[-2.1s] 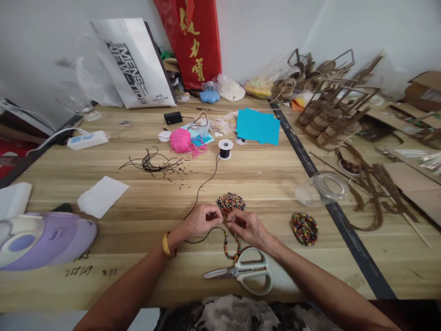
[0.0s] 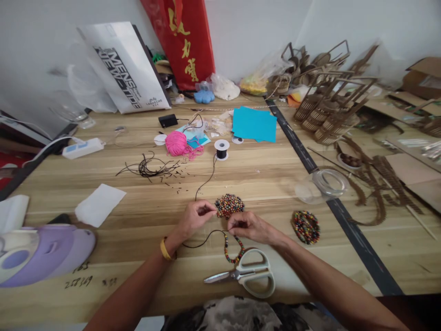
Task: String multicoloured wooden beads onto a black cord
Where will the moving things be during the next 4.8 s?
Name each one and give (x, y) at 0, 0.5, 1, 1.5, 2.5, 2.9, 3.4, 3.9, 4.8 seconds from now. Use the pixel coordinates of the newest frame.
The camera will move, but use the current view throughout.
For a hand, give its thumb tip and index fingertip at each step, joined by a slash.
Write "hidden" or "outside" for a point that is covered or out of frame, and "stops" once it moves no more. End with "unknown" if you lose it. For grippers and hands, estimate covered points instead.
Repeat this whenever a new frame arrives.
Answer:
left hand: (217, 212)/(216, 213) (224, 230)/(221, 226) (223, 232)/(221, 229) (223, 232)/(222, 229) (224, 234)/(221, 230) (224, 233)/(222, 230) (228, 234)/(225, 231) (229, 229)/(228, 231) (220, 215)/(218, 218)

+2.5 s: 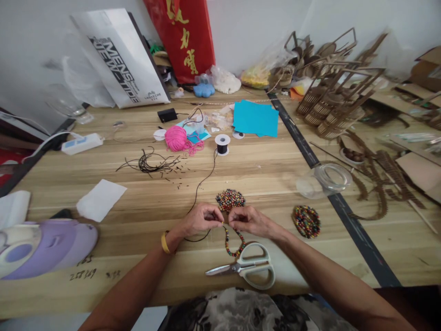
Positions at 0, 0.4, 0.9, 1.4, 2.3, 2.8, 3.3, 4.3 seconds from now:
left hand: (224, 228)/(222, 224) (224, 228)/(222, 224) (228, 228)/(226, 226) (230, 223)/(229, 225) (220, 210)/(218, 213) (218, 210)/(220, 210) (218, 210)/(220, 212) (222, 217)/(219, 216)

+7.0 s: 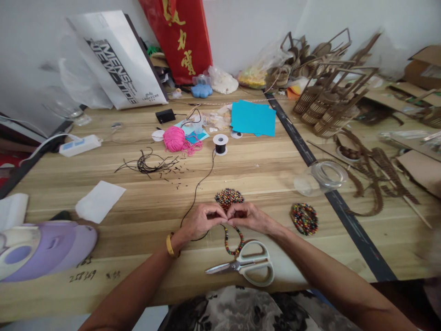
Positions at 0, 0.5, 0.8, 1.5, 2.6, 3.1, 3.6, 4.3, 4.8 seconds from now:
left hand: (228, 220)/(227, 222) (227, 219)/(226, 220) (225, 217)/(224, 219) (219, 211)/(218, 212) (219, 210)/(220, 213) (219, 209)/(220, 213) (221, 212)/(223, 213) (223, 215)/(223, 215) (223, 216)/(224, 214)

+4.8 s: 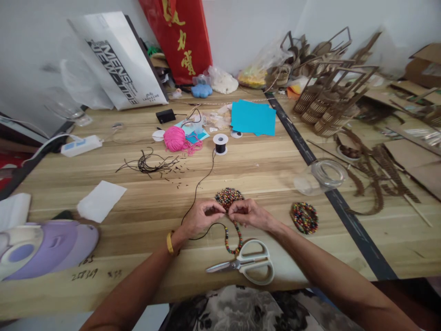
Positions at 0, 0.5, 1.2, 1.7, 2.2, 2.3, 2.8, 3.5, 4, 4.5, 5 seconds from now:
left hand: (223, 215)/(225, 214) (224, 216)/(226, 215) (224, 216)/(225, 215) (224, 217)/(225, 215) (225, 218)/(226, 216) (225, 217)/(227, 216) (227, 220)/(227, 218) (229, 219)/(227, 220) (225, 214)/(225, 216) (216, 203)/(217, 205) (216, 205)/(221, 204)

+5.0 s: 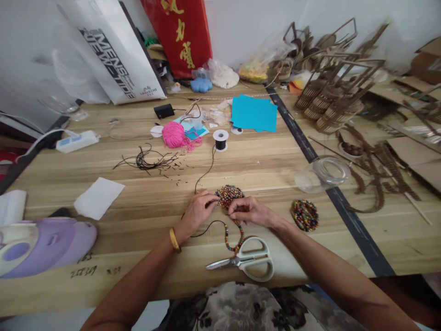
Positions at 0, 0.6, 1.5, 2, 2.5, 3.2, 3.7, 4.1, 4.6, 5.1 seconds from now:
left hand: (216, 202)/(221, 202) (218, 205)/(218, 204) (226, 215)/(226, 213) (226, 216)/(226, 213) (225, 217)/(226, 214) (226, 218)/(227, 215) (225, 216)/(226, 214) (227, 216)/(227, 214) stops

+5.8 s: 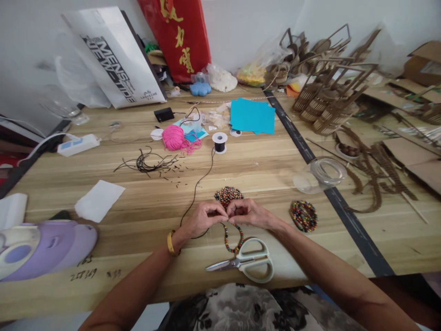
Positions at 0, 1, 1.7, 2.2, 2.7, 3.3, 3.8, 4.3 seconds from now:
black cord strung with multicoloured beads: (231, 250) (231, 251) (231, 252) (232, 245) (232, 246) (231, 243) (231, 239) (228, 240)
left hand: (229, 219)/(228, 220) (226, 216)/(225, 218) (218, 225)/(217, 228) (222, 219)/(222, 222) (226, 218)/(225, 220) (225, 219)/(225, 219) (235, 220)/(229, 218) (231, 218)/(229, 218)

